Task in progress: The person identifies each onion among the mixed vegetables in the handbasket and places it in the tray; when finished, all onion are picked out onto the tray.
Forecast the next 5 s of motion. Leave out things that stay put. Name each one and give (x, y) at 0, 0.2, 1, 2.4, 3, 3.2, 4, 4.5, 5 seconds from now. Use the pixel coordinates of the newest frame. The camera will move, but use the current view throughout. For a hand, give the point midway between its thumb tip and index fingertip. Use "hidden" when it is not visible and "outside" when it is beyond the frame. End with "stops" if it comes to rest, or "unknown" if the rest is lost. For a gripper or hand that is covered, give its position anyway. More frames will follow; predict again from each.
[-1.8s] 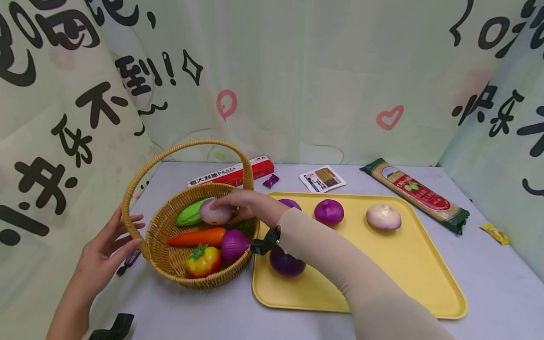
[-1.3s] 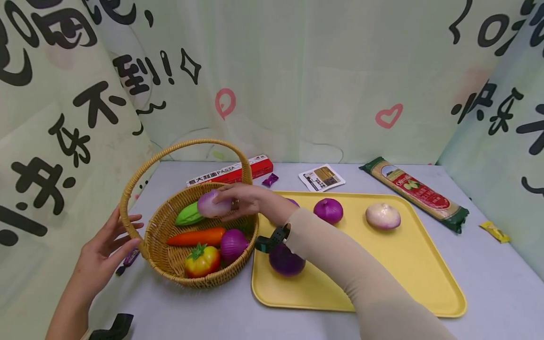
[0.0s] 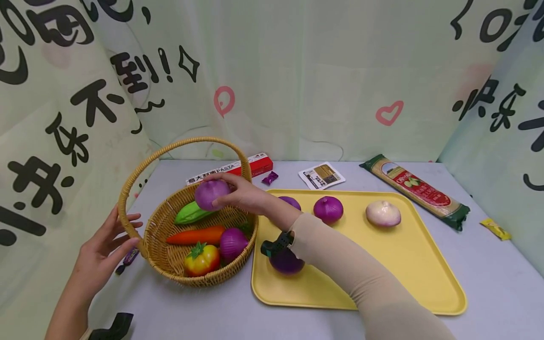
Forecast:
light purple onion: (212, 195) (213, 196) (235, 199) (301, 214) (330, 238) (335, 243) (335, 258) stops
right hand: (217, 191) (218, 193) (240, 195) (306, 212) (334, 232) (339, 236) (341, 250) (348, 241) (350, 236)

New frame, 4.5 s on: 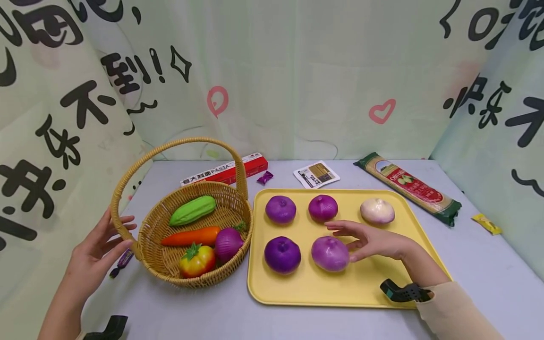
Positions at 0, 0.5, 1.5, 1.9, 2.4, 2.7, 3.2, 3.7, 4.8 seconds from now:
right hand: (342, 239) (344, 234) (299, 208) (256, 212) (218, 221) (221, 226) (230, 235) (232, 238) (231, 240)

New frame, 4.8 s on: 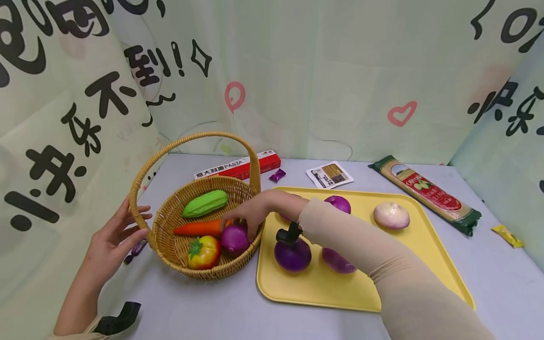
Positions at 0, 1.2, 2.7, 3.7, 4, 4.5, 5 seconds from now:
magenta onion: (235, 240) (231, 223) (235, 220) (261, 204) (277, 197) (315, 200) (345, 209)
right hand: (242, 236) (239, 227) (241, 216) (269, 198) (286, 192) (325, 193) (354, 204)

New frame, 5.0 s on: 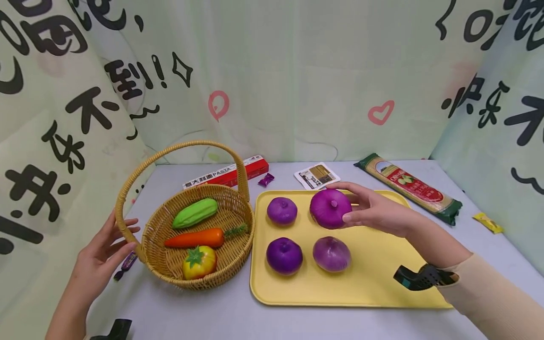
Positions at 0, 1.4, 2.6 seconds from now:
magenta onion: (331, 208) (394, 256) (396, 259)
right hand: (340, 202) (401, 247) (410, 249)

